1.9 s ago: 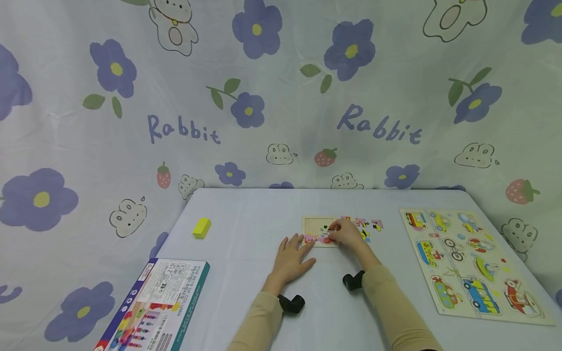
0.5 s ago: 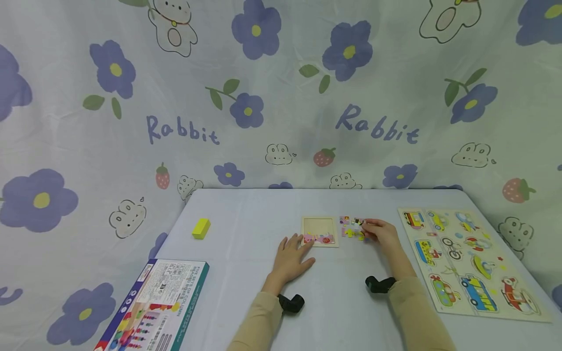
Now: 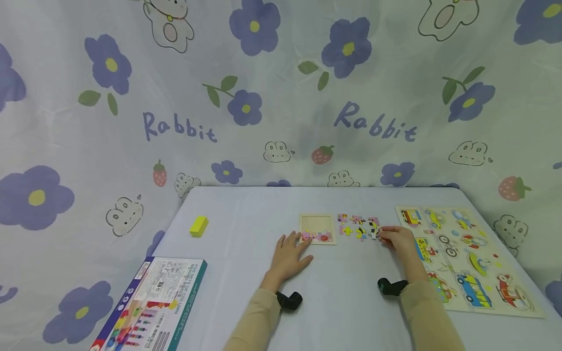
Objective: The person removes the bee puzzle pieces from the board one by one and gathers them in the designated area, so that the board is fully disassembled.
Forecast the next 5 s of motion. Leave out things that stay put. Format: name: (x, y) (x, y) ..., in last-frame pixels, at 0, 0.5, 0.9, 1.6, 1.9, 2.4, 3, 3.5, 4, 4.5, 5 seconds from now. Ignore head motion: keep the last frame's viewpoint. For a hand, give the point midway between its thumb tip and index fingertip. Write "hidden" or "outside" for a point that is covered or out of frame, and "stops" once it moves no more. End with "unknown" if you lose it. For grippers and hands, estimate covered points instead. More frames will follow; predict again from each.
pink flower corner jigsaw piece: (306, 236) (306, 236) (306, 236) (306, 236) (306, 236) (307, 236) (308, 236) (308, 236) (308, 233) (326, 232) (348, 243)
right hand: (378, 232) (378, 237) (378, 236) (333, 222) (318, 225) (307, 235) (305, 238) (305, 239) (307, 234) (325, 229) (346, 240)

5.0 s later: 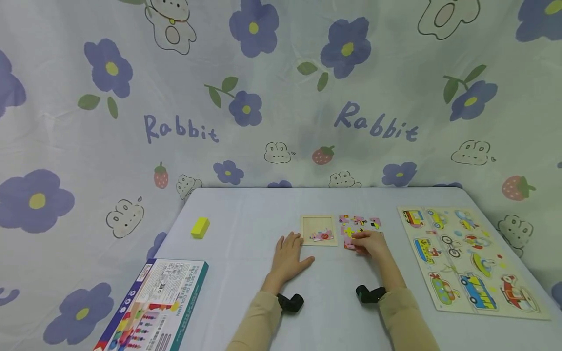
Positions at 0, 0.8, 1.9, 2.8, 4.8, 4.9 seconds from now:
pink edge jigsaw piece: (317, 236) (317, 236) (317, 236) (317, 237) (368, 246) (368, 246)
right hand: (348, 241) (346, 242) (316, 238) (315, 241) (369, 244) (369, 245)

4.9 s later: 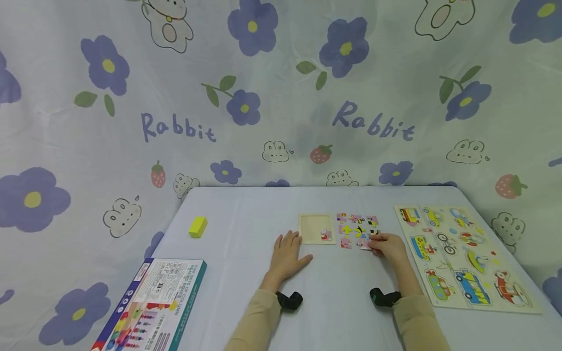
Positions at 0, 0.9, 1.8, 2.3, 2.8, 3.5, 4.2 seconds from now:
pink and red corner jigsaw piece: (326, 235) (326, 235) (326, 237) (326, 235) (334, 232) (375, 240) hidden
right hand: (366, 243) (340, 236) (322, 240) (323, 235) (333, 229) (375, 239) unknown

